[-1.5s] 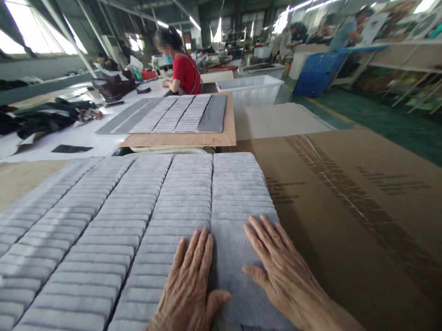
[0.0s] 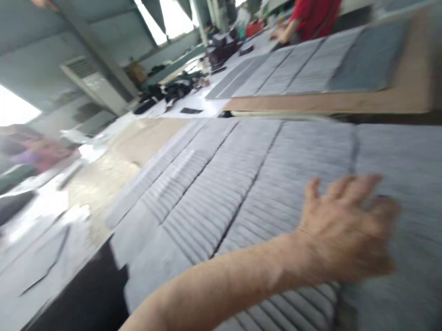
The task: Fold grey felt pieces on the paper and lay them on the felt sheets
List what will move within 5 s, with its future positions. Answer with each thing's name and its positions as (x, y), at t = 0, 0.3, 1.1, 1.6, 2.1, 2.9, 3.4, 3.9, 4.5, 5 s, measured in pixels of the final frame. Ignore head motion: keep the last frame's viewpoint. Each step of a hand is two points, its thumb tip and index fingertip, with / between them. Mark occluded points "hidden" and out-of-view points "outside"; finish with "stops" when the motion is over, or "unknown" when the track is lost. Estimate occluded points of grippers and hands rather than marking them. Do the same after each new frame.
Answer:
stack of grey felt pieces: (43, 257) (43, 257) (61, 258) (53, 259) (20, 272) (41, 269) (37, 276) (41, 277) (48, 281) (46, 280)

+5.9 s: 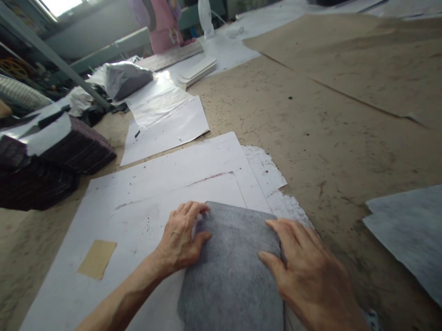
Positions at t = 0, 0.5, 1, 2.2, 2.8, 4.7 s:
left hand: (205, 231)/(208, 214) (206, 232)/(196, 233) (203, 230)/(189, 242) (202, 233)/(200, 216) (206, 230)/(193, 236) (199, 270)/(207, 246)
right hand: (269, 245)/(268, 224) (265, 249)/(275, 255) (268, 248)/(283, 268) (271, 252)/(279, 236) (259, 252)/(278, 269) unknown

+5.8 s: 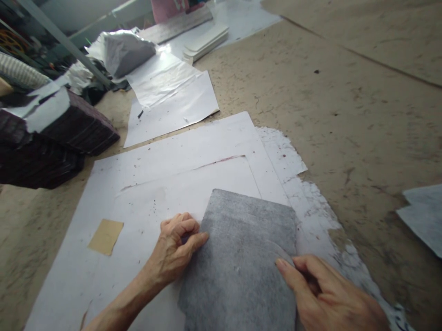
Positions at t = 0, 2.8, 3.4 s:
left hand: (205, 230)/(192, 245) (201, 239)/(194, 227) (202, 238)/(195, 227)
right hand: (285, 259)/(290, 275) (292, 258)/(299, 266) (282, 239)/(304, 213)

